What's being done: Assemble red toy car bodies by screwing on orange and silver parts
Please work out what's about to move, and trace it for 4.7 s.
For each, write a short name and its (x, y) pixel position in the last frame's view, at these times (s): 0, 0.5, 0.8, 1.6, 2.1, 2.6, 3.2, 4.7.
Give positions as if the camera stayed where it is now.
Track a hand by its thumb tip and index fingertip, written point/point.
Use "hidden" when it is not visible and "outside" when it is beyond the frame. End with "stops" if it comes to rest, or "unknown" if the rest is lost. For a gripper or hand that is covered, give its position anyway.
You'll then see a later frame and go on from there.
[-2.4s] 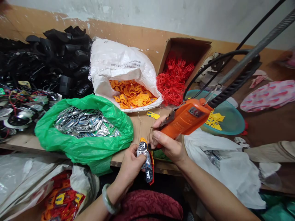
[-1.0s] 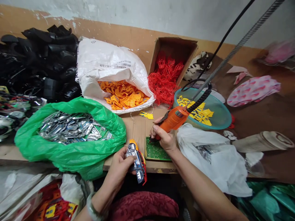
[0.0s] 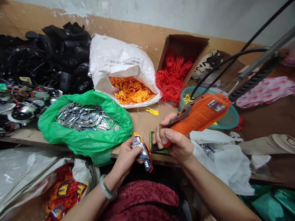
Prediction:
orange electric screwdriver: (196, 117) (189, 124) (187, 124) (187, 117) (192, 83) stops
toy car with orange hood and yellow roof: (143, 152) (144, 152) (144, 153) (141, 153) (124, 164) (98, 174) (93, 168) (97, 163)
left hand: (144, 147)/(142, 144) (145, 147)/(143, 144) (146, 147)/(144, 144) (143, 148)/(140, 143) (117, 168)/(124, 151) (87, 184)/(98, 160) (84, 163)/(89, 157) (94, 157)/(96, 152)
right hand: (166, 130)/(165, 124) (157, 135)/(157, 129) (156, 136)/(157, 130) (162, 128)/(162, 123) (152, 122)/(157, 112) (80, 129)/(72, 122) (97, 122)/(92, 122) (106, 128)/(104, 126)

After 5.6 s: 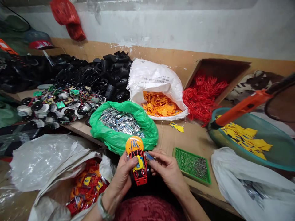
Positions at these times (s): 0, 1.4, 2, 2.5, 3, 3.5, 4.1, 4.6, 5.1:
orange electric screwdriver: (241, 109) (241, 109) (241, 109) (241, 109) (259, 117) (236, 129) (228, 130) (228, 130) (248, 118)
toy car with orange hood and yellow roof: (137, 161) (148, 161) (156, 158) (165, 164) (167, 162) stops
silver side trim piece: (149, 157) (155, 159) (162, 161) (165, 162) (167, 160) stops
left hand: (140, 156)/(138, 149) (148, 159)/(149, 153) (166, 165)/(158, 153) (172, 160)/(166, 157) (173, 158)/(169, 156) (172, 155)/(169, 154) (173, 155)/(169, 154) stops
right hand: (148, 161)/(146, 154) (157, 165)/(151, 157) (163, 166)/(159, 158) (218, 142)/(234, 134) (213, 128)/(218, 122) (199, 136)/(201, 135) (196, 137)/(197, 135) (196, 138)/(199, 136) (209, 131)/(212, 129)

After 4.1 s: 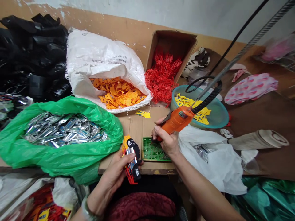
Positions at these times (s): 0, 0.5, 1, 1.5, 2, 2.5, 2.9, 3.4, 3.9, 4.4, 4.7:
orange electric screwdriver: (176, 122) (176, 123) (192, 113) (179, 122) (177, 123) (181, 120) (180, 116) (167, 120) (164, 123) (189, 119) (185, 123)
right hand: (155, 126)/(157, 123) (156, 127)/(159, 123) (164, 119)/(167, 115) (158, 125)/(160, 121) (157, 126)/(160, 122) (159, 123)/(162, 120) (153, 124)/(155, 119) (145, 126)/(147, 122) (141, 131)/(144, 126) (160, 124)/(163, 119) (161, 126)/(164, 122)

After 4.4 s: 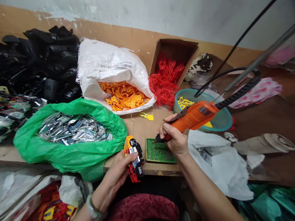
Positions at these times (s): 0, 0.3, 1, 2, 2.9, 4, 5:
orange electric screwdriver: (190, 119) (185, 124) (186, 123) (184, 126) (180, 109) (184, 89) (184, 89)
toy car with orange hood and yellow roof: (134, 159) (135, 158) (135, 159) (134, 159) (130, 157) (120, 181) hidden
silver side trim piece: (135, 156) (136, 156) (136, 156) (136, 157) (135, 155) (124, 188) hidden
left hand: (140, 152)/(136, 151) (141, 152)/(137, 151) (141, 152)/(136, 150) (139, 152)/(138, 148) (139, 153)/(130, 142) (111, 193)/(111, 189) unknown
right hand: (164, 125)/(166, 121) (165, 127)/(167, 124) (165, 126)/(168, 123) (156, 137)/(156, 131) (161, 121)/(168, 111) (116, 192)/(121, 162) (130, 133)/(124, 132)

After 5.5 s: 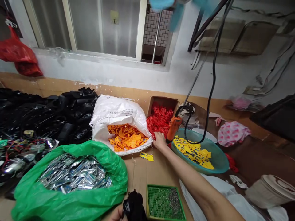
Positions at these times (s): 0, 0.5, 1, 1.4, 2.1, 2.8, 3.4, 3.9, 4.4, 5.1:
black toy car body: hidden hidden (130, 205) (126, 213) (126, 213) (128, 203) (128, 206) (129, 205) (127, 207) (130, 214)
red plastic roll cage frame: hidden (158, 138) (132, 199) (126, 206) (127, 212) (129, 201) (130, 203) (130, 204) (129, 206) (131, 214)
right hand: (152, 135)/(154, 132) (161, 141)/(157, 136) (136, 212)/(130, 192) outside/(128, 198) (136, 216)/(132, 199) outside/(138, 212) outside/(140, 214) outside/(138, 215) outside/(136, 217) (140, 207)/(133, 204)

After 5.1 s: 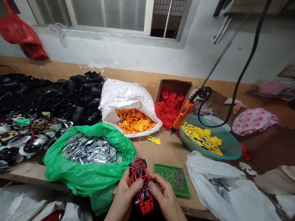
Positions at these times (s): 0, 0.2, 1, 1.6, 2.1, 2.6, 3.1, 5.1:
black toy car body: (140, 185) (137, 184) (137, 183) (149, 209) outside outside outside (142, 196)
red plastic roll cage frame: (141, 185) (137, 184) (137, 184) (149, 213) outside outside outside (141, 199)
orange plastic hood piece: hidden hidden (142, 122) (154, 179) (161, 191) (161, 193) (160, 192) (152, 176)
left hand: (143, 176)/(142, 167) (138, 173)/(139, 167) (138, 177)/(139, 167) (155, 201)/(151, 181) (163, 197)/(160, 191) (165, 199)/(162, 197) (158, 192)/(159, 199) unknown
right hand: (149, 181)/(143, 177) (147, 160)/(145, 165) (141, 123)/(140, 122) (159, 173)/(154, 165) (168, 185)/(158, 178) (167, 188)/(158, 181) (168, 186)/(158, 179) (158, 176)/(155, 164)

